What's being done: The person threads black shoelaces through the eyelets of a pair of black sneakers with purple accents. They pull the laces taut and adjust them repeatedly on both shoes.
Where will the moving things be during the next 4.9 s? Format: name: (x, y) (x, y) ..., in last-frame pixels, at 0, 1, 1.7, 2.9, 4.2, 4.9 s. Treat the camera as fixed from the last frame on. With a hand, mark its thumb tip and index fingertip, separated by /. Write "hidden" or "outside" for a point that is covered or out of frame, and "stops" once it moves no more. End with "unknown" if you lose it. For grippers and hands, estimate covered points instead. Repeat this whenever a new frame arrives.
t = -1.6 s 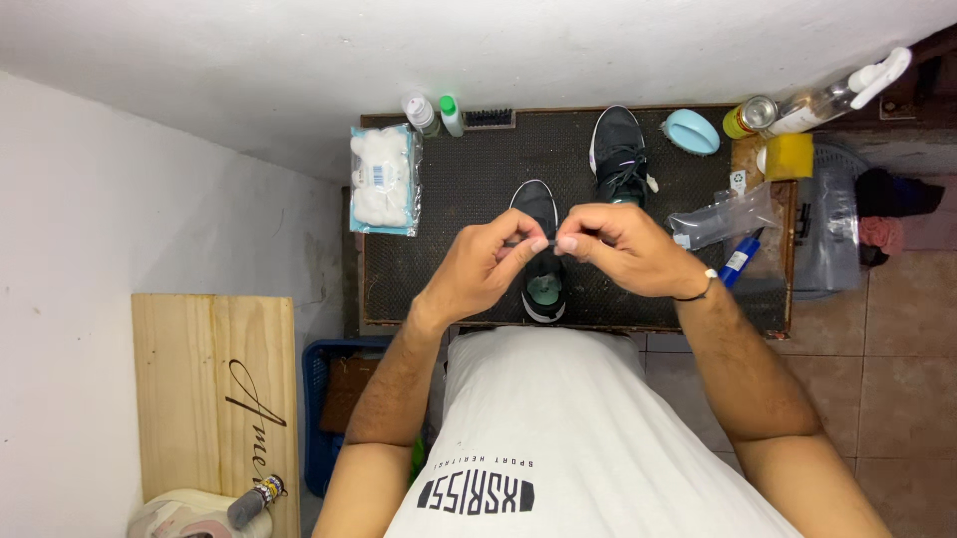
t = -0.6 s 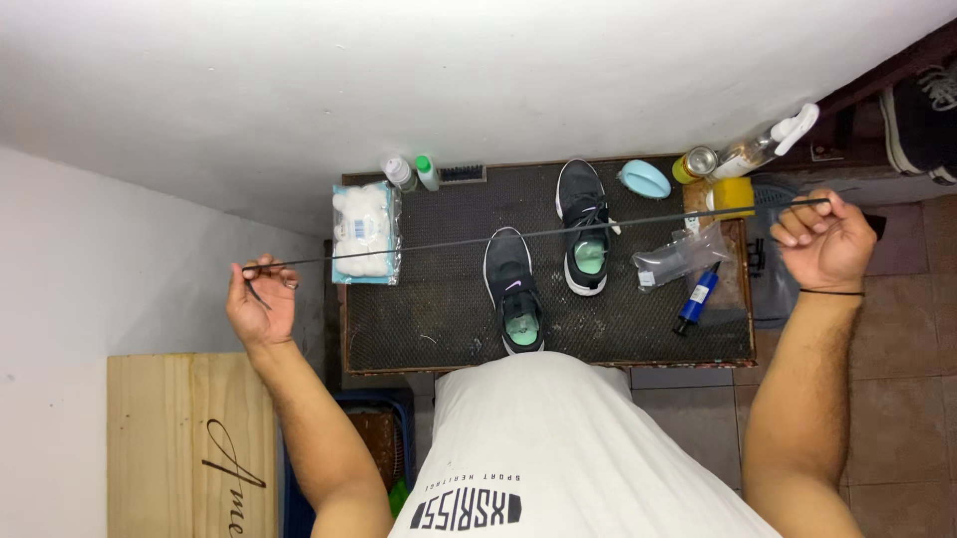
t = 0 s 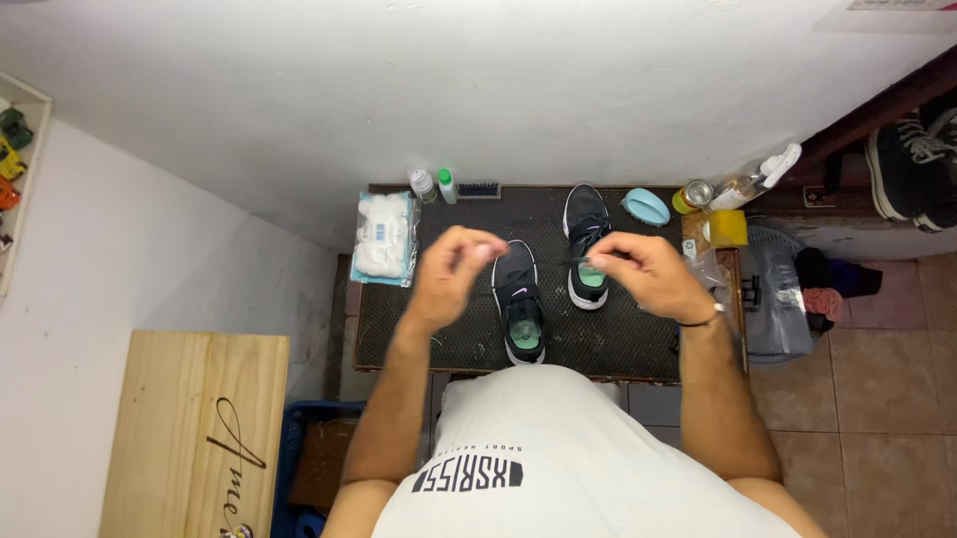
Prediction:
black shoelace: (538, 266) (510, 285) (515, 272) stops
left hand: (480, 244)/(476, 262) (486, 201)/(457, 215) (490, 274)/(493, 269) (501, 281)/(503, 276) (502, 282)/(503, 277) (506, 282)/(509, 285)
right hand: (595, 256)/(590, 259) (645, 168)/(648, 163) (538, 269)/(536, 263) (532, 272)/(531, 269) (528, 270)/(521, 267) (522, 278)/(527, 277)

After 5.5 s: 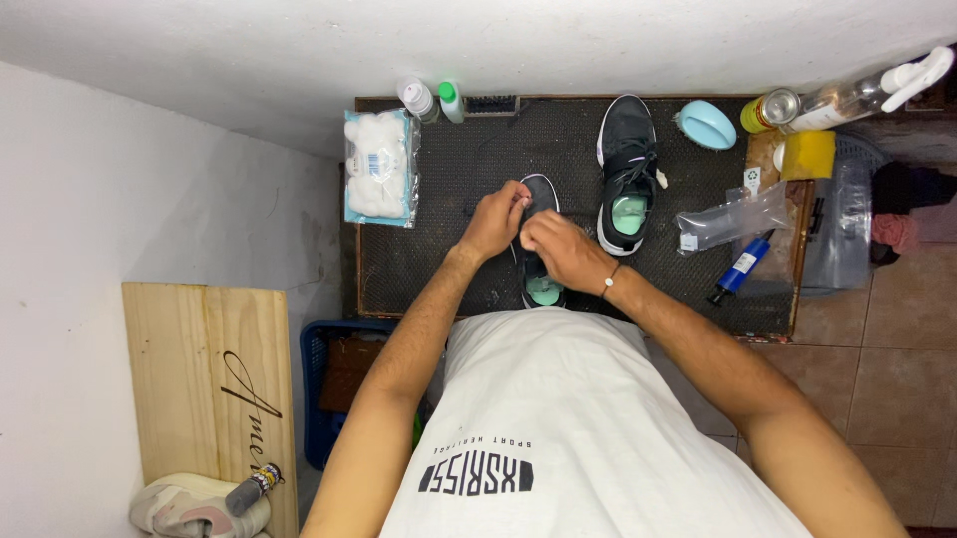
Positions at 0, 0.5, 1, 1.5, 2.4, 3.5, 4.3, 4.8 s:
black shoelace: (522, 218) (529, 214) (527, 222) (529, 218) (552, 266) (540, 227) (539, 266) (542, 255)
left hand: (525, 200)/(528, 196) (524, 209)/(525, 203) (523, 216)/(522, 208) (525, 196)/(533, 183) (526, 225)/(553, 200) (551, 216)/(549, 213) (550, 170)/(544, 178) (538, 223)/(538, 215)
right hand: (528, 241)/(530, 246) (536, 217)/(532, 205) (529, 219)/(525, 212) (536, 225)/(533, 220) (577, 275)/(572, 273) (537, 222)/(549, 232) (544, 277)/(550, 277) (541, 260)/(547, 263)

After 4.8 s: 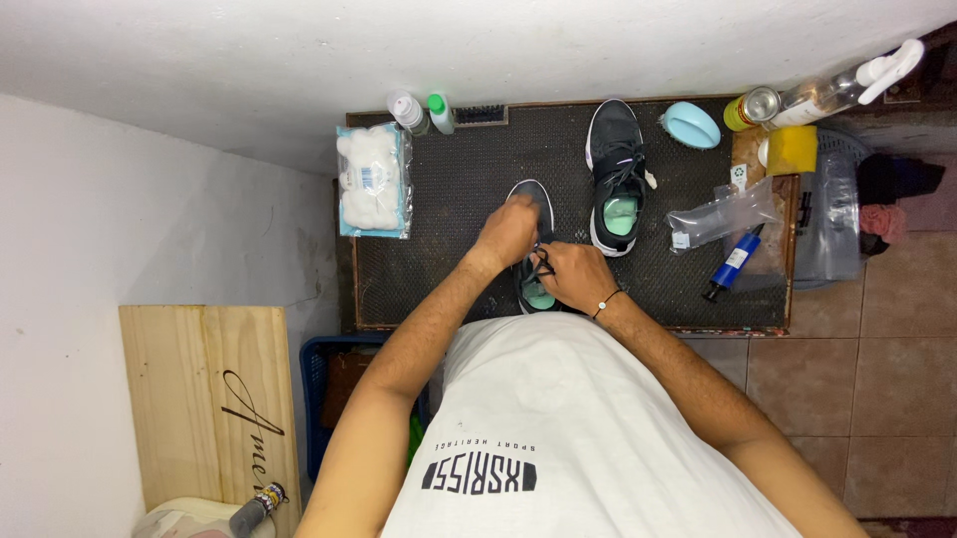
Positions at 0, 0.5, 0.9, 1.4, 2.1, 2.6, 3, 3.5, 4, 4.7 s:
left hand: (533, 226)/(532, 218) (533, 231)/(526, 219) (521, 190)/(530, 192) (516, 231)/(517, 214) (534, 210)/(537, 206) (550, 208)/(543, 217) (538, 203)/(534, 209) (551, 214)/(544, 214) stops
right hand: (538, 262)/(544, 264) (537, 255)/(545, 260) (536, 256)/(543, 259) (536, 257)/(539, 253) (534, 256)/(538, 256) (535, 258)/(543, 259) (537, 250)/(548, 255) (538, 262)/(538, 256) (545, 282)/(542, 273) (549, 279)/(545, 271)

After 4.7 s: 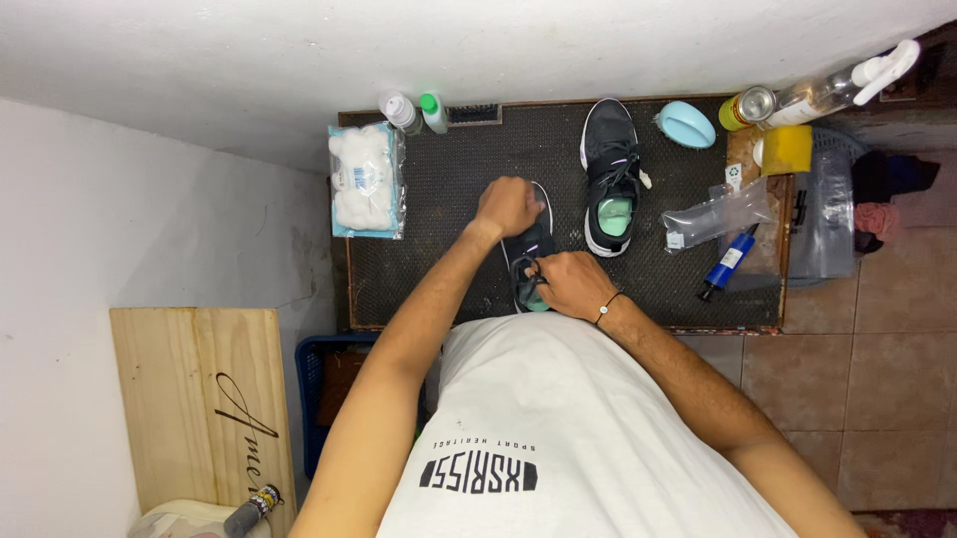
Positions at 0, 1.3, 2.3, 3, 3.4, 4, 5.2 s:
black shoelace: (529, 263) (556, 229) (554, 227) (531, 230) (524, 228) (509, 227) (541, 236)
left hand: (540, 207)/(531, 211) (526, 215)/(527, 213) (398, 255)/(398, 266) (517, 232)/(513, 234) (485, 231)/(487, 239) (474, 235)/(489, 226) (532, 241)/(538, 223)
right hand: (543, 278)/(539, 270) (555, 234)/(564, 239) (730, 195)/(738, 203) (543, 227)/(546, 226) (549, 222)/(552, 221) (526, 217)/(515, 224) (544, 228)/(551, 244)

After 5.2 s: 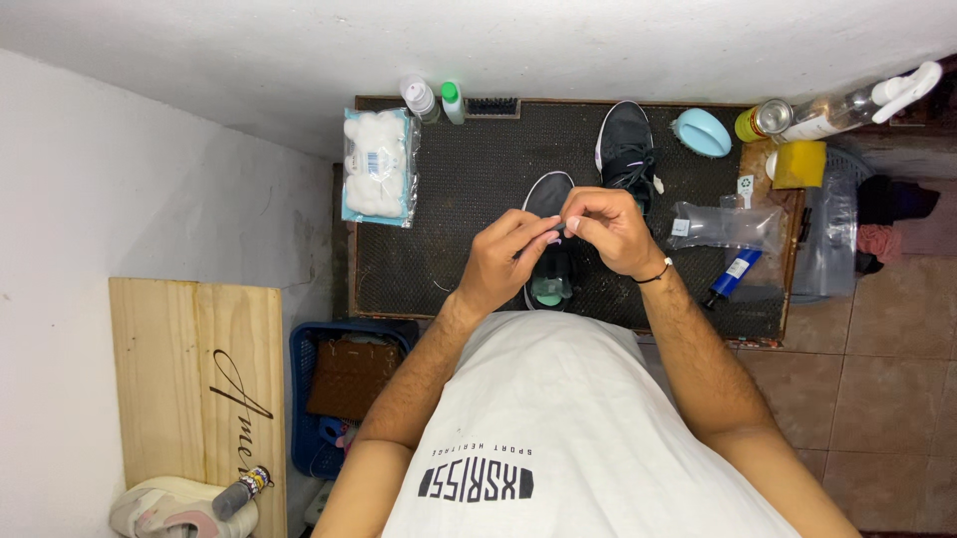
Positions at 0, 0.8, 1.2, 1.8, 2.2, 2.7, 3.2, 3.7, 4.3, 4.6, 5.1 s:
black shoelace: (559, 229) (543, 230) (550, 217) (550, 220) (548, 218) (546, 218) (548, 219) (548, 218) (559, 208) (552, 226) (639, 206)
left hand: (550, 232)/(558, 215) (505, 230)/(511, 220) (505, 222)/(507, 213) (529, 224)/(522, 217) (532, 224)/(524, 221) (525, 229)/(518, 226) (528, 226)/(520, 224) (533, 229)/(524, 227) (541, 243)/(547, 206) (539, 245)/(540, 215) (536, 242)/(539, 216)
right hand: (563, 221)/(568, 237) (569, 221)/(572, 239) (594, 212)/(593, 231) (560, 229)/(556, 225) (551, 227)/(551, 228) (543, 232)/(544, 232) (546, 231)/(544, 230) (545, 231)/(542, 229) (543, 232)/(544, 230) (560, 224)/(560, 226) (832, 150)/(825, 153)

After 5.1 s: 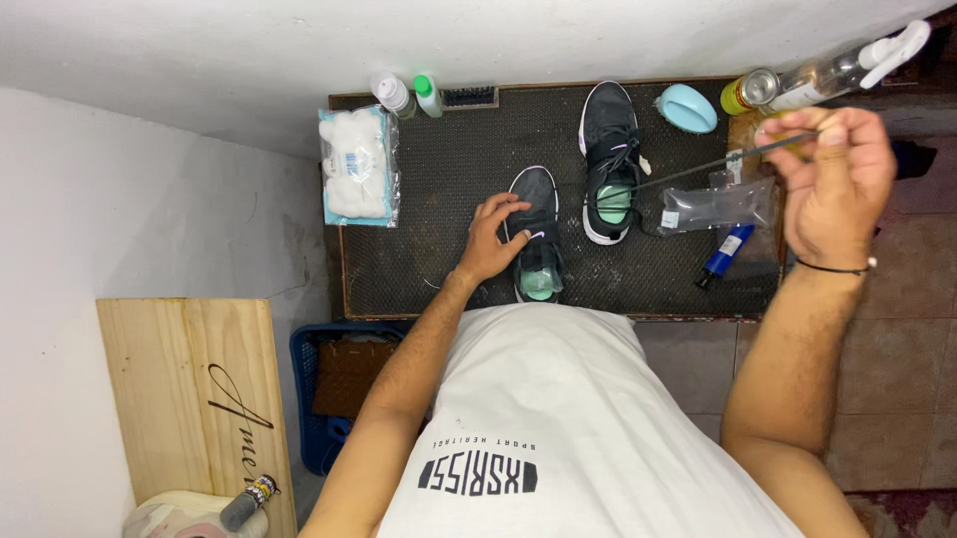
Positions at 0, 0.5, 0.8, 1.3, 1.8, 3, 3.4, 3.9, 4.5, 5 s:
black shoelace: (628, 190) (537, 222) (538, 220) (528, 212) (520, 214) (527, 216) (538, 213) (539, 218) (508, 221) (516, 228)
left hand: (526, 232)/(528, 205) (527, 232)/(527, 223) (530, 217)/(532, 215) (518, 201)/(520, 209) (507, 226)/(506, 215) (508, 226)/(506, 218) (534, 231)/(509, 189) (545, 237)/(520, 185) (419, 237)/(409, 272) (536, 232)/(531, 193)
right hand: (827, 120)/(820, 123) (556, 216)/(554, 199) (544, 227)/(552, 225) (541, 220)/(543, 212) (535, 216)/(536, 213) (558, 201)/(562, 201) (556, 201)/(561, 207) (567, 207)/(567, 212) (528, 195)/(524, 192) (534, 210)/(538, 207)

